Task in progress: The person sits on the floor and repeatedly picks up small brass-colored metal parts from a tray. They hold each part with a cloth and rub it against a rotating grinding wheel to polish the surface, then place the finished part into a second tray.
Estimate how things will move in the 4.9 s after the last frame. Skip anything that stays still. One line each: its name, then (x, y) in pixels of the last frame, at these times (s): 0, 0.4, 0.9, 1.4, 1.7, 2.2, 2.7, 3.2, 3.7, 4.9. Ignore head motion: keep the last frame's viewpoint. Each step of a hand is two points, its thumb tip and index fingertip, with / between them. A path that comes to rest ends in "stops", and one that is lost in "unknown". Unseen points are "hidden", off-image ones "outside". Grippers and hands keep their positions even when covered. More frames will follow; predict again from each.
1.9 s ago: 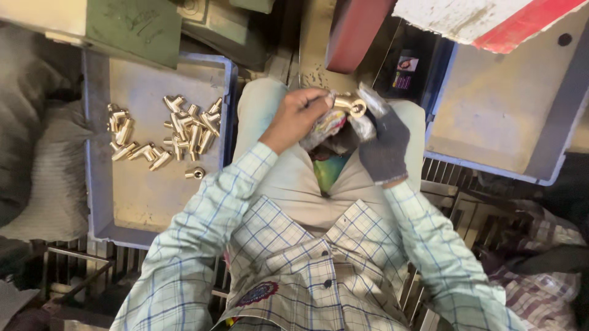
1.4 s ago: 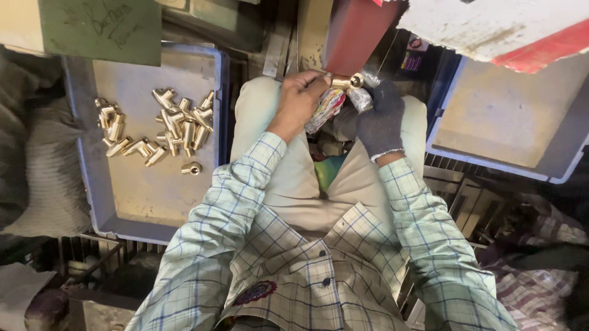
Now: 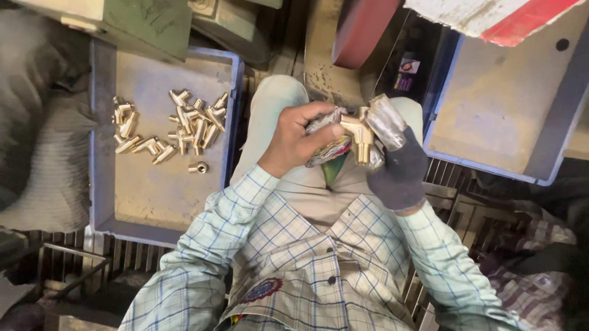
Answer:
multicolored cloth rag: (329, 147) (333, 107) (334, 103) (331, 99) (331, 99) (332, 112) (324, 161) (332, 134) (333, 109) (322, 143)
brass tap fitting: (359, 133) (356, 83) (355, 78) (348, 78) (349, 81) (357, 85) (368, 152) (360, 112) (354, 81) (354, 121)
left hand: (335, 128)/(337, 115) (338, 80)/(344, 88) (336, 75)/(339, 81) (335, 74)/(342, 78) (334, 72)/(340, 78) (336, 83)/(339, 88) (334, 154)/(333, 138) (334, 108)/(337, 105) (334, 80)/(336, 82) (324, 136)/(325, 122)
right hand: (373, 142)/(371, 111) (363, 92)/(369, 68) (355, 85)/(363, 71) (366, 77)/(374, 61) (367, 88)/(364, 72) (379, 68)/(360, 84) (368, 147)/(386, 124) (365, 123)/(376, 99) (356, 88)/(367, 67) (350, 129)/(352, 93)

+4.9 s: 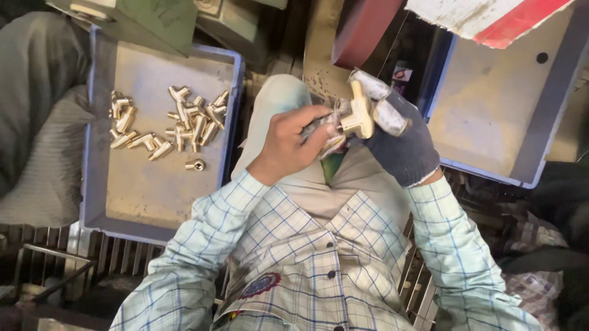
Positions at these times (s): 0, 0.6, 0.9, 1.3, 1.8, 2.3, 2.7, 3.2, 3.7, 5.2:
multicolored cloth rag: (326, 134) (259, 149) (295, 152) (297, 151) (287, 134) (287, 134) (284, 137) (292, 126) (329, 113) (274, 130)
brass tap fitting: (359, 112) (331, 113) (337, 118) (325, 133) (318, 144) (325, 141) (329, 139) (329, 142) (360, 119) (311, 113)
left hand: (329, 127)/(329, 113) (242, 128)/(255, 129) (279, 132)/(296, 127) (295, 130)/(305, 117) (306, 140)/(288, 115) (301, 137)/(290, 116) (275, 117)/(283, 112) (309, 147)/(302, 114) (347, 128)/(344, 109) (300, 138)/(293, 108)
right hand: (355, 120)/(357, 84) (324, 129)/(316, 102) (313, 143)/(327, 97) (322, 150)/(332, 112) (317, 158)/(319, 128) (344, 140)/(320, 129) (346, 141)/(322, 132) (352, 139)/(331, 134) (357, 135)/(372, 106) (308, 134)/(312, 108)

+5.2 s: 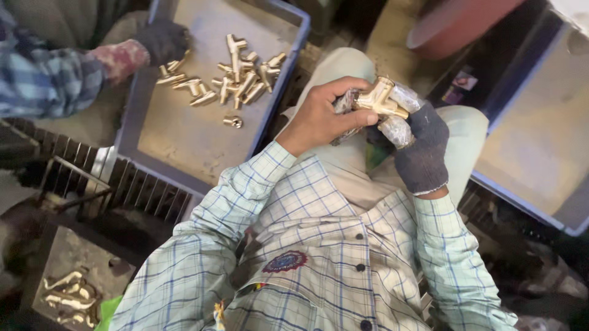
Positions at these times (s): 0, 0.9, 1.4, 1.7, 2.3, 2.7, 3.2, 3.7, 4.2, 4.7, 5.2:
multicolored cloth rag: (346, 106) (410, 97) (401, 98) (370, 115) (262, 95) (336, 71) (342, 86) (339, 89) (325, 83) (292, 90) (372, 115)
brass tap fitting: (379, 99) (433, 76) (428, 77) (402, 90) (249, 71) (270, 58) stops
brass tap fitting: hidden hidden hidden hidden (537, 117) (537, 117) (537, 117) (528, 135) (518, 155) (522, 163) (490, 132)
left hand: (373, 120)/(371, 88) (429, 79)/(427, 81) (421, 70)/(417, 82) (398, 104)/(397, 78) (248, 77)/(254, 76) (325, 46)/(329, 48) (337, 59)/(341, 63) (339, 48)/(340, 61) (322, 48)/(326, 56) (282, 65)/(291, 66) (367, 87)/(386, 92)
right hand: (384, 117)/(396, 91) (452, 82)/(458, 73) (462, 70)/(439, 85) (401, 106)/(422, 84) (403, 111)/(406, 94) (453, 103)/(452, 89) (525, 155)/(529, 152) (514, 116)/(531, 103) (503, 159)/(506, 152) (559, 163)/(519, 149) (476, 140)/(481, 115)

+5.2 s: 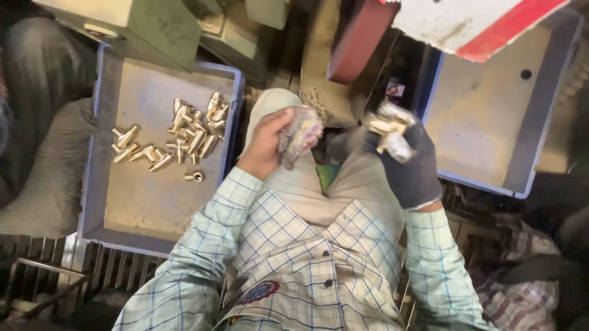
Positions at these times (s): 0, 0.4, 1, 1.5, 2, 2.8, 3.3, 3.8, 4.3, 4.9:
multicolored cloth rag: (300, 134) (324, 158) (327, 119) (327, 113) (327, 112) (329, 128) (329, 115) (326, 114) (328, 112) (327, 161)
brass tap fitting: (387, 128) (355, 131) (352, 91) (343, 88) (344, 90) (355, 107) (351, 89) (343, 88) (344, 90) (361, 135)
left hand: (287, 111)/(306, 111) (327, 132)/(335, 131) (331, 93)/(331, 98) (329, 89)/(331, 93) (329, 86)/(333, 89) (332, 103)/(336, 108) (330, 89)/(334, 92) (328, 88)/(334, 93) (328, 88)/(333, 92) (330, 138)/(331, 130)
right hand: (385, 136)/(385, 113) (352, 142)/(363, 111) (355, 99)/(363, 82) (354, 93)/(358, 86) (360, 89)/(353, 89) (360, 119)/(367, 94) (349, 99)/(358, 86) (355, 88)/(361, 85) (351, 106)/(352, 108) (364, 147)/(380, 107)

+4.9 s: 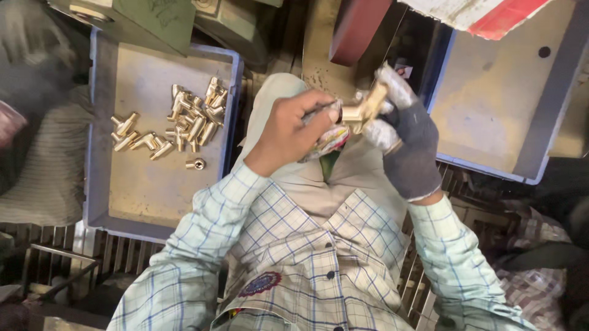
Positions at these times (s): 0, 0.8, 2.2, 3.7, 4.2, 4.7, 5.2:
multicolored cloth rag: (329, 139) (325, 119) (333, 99) (327, 119) (329, 100) (337, 100) (328, 129)
brass tap fitting: (364, 109) (367, 92) (353, 75) (361, 99) (358, 74) (357, 72) (362, 108)
left hand: (332, 115)/(334, 106) (349, 90)/(345, 100) (327, 69)/(333, 74) (335, 89)/(340, 93) (334, 74)/(336, 78) (337, 72)/(341, 77) (332, 99)/(336, 97)
right hand: (367, 122)/(385, 80) (354, 124)/(389, 70) (372, 58)/(361, 75) (355, 128)/(379, 70) (352, 96)/(369, 60) (382, 58)/(362, 73) (362, 149)/(376, 82)

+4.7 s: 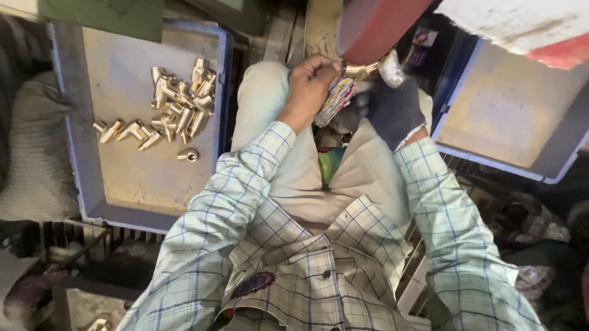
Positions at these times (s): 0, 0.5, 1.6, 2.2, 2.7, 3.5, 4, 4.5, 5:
multicolored cloth rag: (335, 100) (320, 156) (329, 101) (331, 97) (307, 175) (293, 172) (296, 173) (298, 173) (306, 157)
brass tap fitting: (360, 69) (358, 144) (356, 79) (357, 71) (344, 147) (327, 157) (338, 158) (337, 169) (344, 156)
left hand: (336, 67)/(341, 72) (324, 124)/(330, 119) (334, 66)/(338, 72) (337, 65)/(339, 70) (305, 145)/(313, 142) (300, 143)/(302, 144) (311, 161)/(308, 150) (311, 168)/(308, 149) (320, 155)/(315, 138)
right hand: (390, 57)/(365, 71) (352, 206)/(374, 121) (356, 94)/(368, 70) (378, 63)/(368, 78) (371, 132)/(342, 122) (360, 180)/(327, 160) (339, 179)/(342, 141) (344, 182)/(362, 148) (348, 165)/(368, 139)

